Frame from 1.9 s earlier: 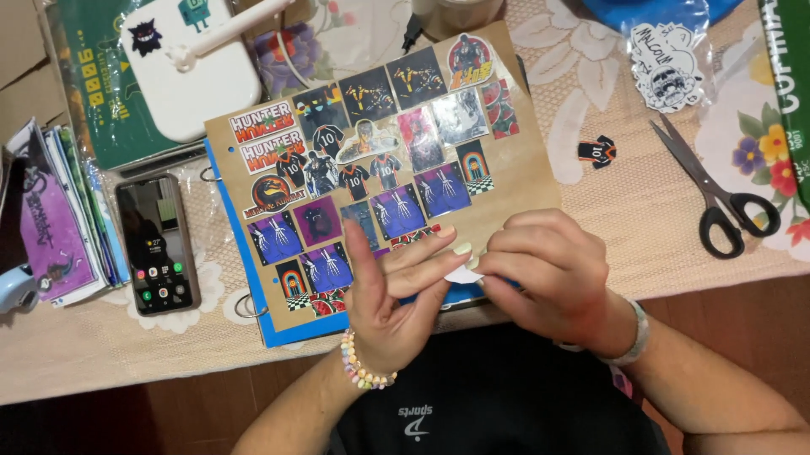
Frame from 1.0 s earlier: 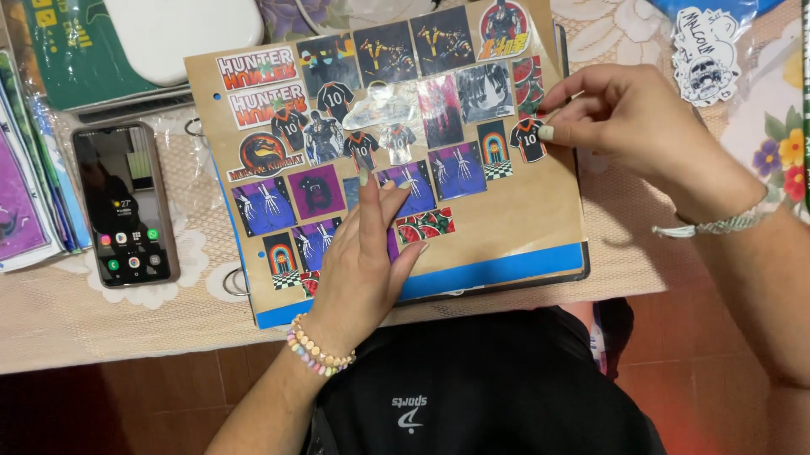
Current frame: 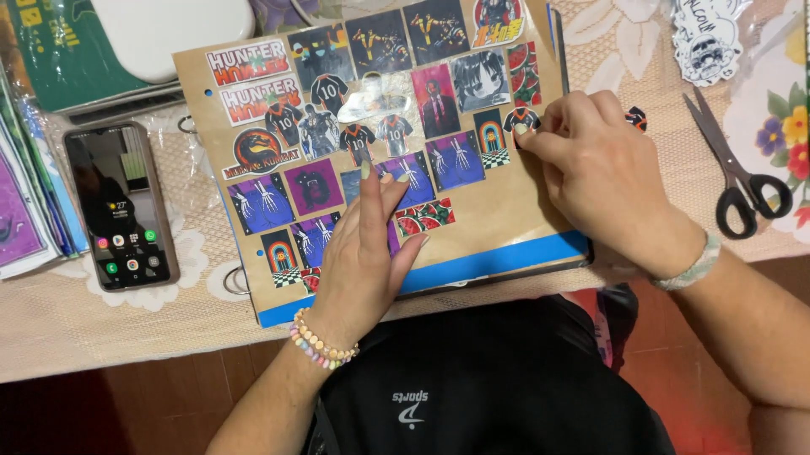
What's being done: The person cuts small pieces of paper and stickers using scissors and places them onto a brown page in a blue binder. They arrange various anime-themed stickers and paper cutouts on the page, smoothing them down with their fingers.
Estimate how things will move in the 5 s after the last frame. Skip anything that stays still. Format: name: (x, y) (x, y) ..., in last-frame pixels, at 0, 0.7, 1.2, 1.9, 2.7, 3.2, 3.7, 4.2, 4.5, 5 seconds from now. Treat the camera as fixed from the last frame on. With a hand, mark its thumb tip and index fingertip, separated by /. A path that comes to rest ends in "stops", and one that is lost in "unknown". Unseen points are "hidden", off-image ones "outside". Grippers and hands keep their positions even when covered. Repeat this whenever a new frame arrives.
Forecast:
black number 10 jersey sticker: (635, 120) (641, 116) (524, 262) (529, 259) (523, 257) (513, 221) (506, 218) stops
small piece of clear tape: hidden hidden hidden hidden (528, 174) (530, 222) (532, 272) (527, 257) stops
left hand: (426, 234)/(372, 173) (423, 227)/(412, 192) (486, 273)/(466, 206) (514, 257)/(517, 193) (512, 252)/(516, 182) (509, 218)/(505, 210) (517, 287)/(530, 300) (518, 267)/(515, 240) (508, 253)/(518, 208) (516, 269)/(518, 255)
right hand: (527, 145)/(527, 141) (647, 119)/(658, 110) (548, 259)/(563, 261) (558, 198)/(552, 165) (537, 178)/(539, 171) (590, 198)/(570, 190) (547, 260)/(530, 262) (541, 264)/(541, 253) (533, 262)/(545, 259) (562, 265)/(554, 258)

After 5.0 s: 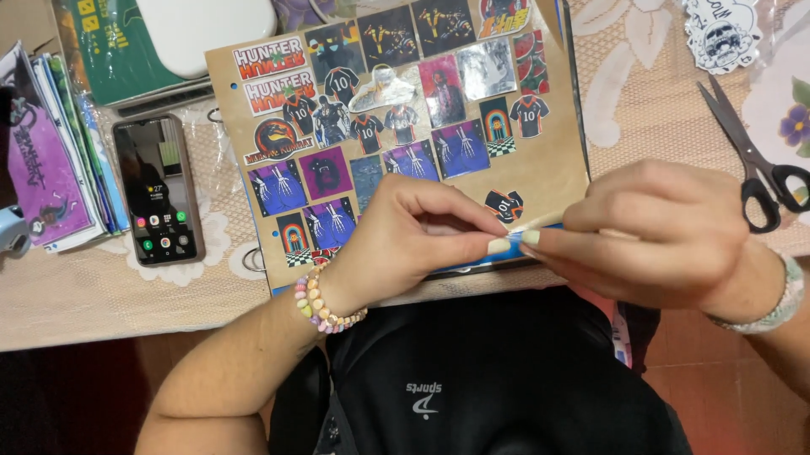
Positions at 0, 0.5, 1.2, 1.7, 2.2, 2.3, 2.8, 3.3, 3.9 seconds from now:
black-handled scissors: (756, 164) (756, 164) (756, 164) (756, 164) (756, 164) (756, 164) (756, 164) (772, 185) (566, 250)
small piece of clear tape: (516, 230) (516, 227) (520, 216) (494, 213) (489, 205) (492, 210) (479, 201) (508, 202) (537, 208)
left hand: (503, 244)/(506, 231) (497, 243)/(501, 225) (508, 222)/(512, 213) (482, 208)/(481, 207) (486, 213)/(491, 192) (485, 211)/(491, 204) (465, 206)/(475, 197) (492, 205)/(501, 196) (518, 226)/(527, 209)
right hand: (545, 238)/(539, 232) (561, 252)/(534, 232) (525, 218)/(536, 211) (493, 219)/(515, 171) (501, 216)/(503, 205) (499, 220)/(498, 212) (751, 183)/(757, 135) (766, 229)/(790, 165) (538, 315)/(550, 259)

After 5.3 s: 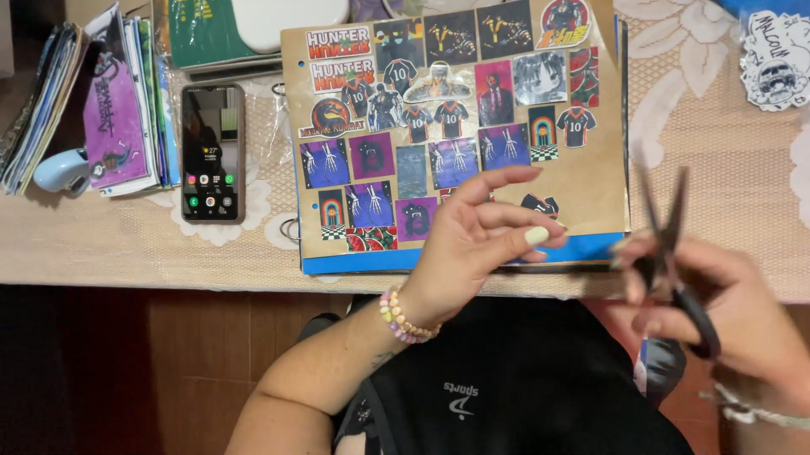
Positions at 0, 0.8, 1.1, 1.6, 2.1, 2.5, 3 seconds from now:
black number 10 jersey sticker: (540, 206) (540, 206) (522, 221) (516, 249) (497, 263) (493, 253) (511, 195)
black-handled scissors: (666, 259) (733, 180) stops
left hand: (538, 234)/(536, 175) (452, 209)/(448, 166) (489, 241)/(483, 179) (498, 243)/(510, 224) (485, 255)/(478, 193) (474, 254)/(425, 185) (459, 225)/(458, 176)
right hand: (644, 323)/(634, 248) (528, 231)/(560, 206) (538, 225)/(539, 225) (537, 241)/(541, 252) (514, 263)/(515, 261) (520, 254)/(524, 248) (519, 182)/(514, 141)

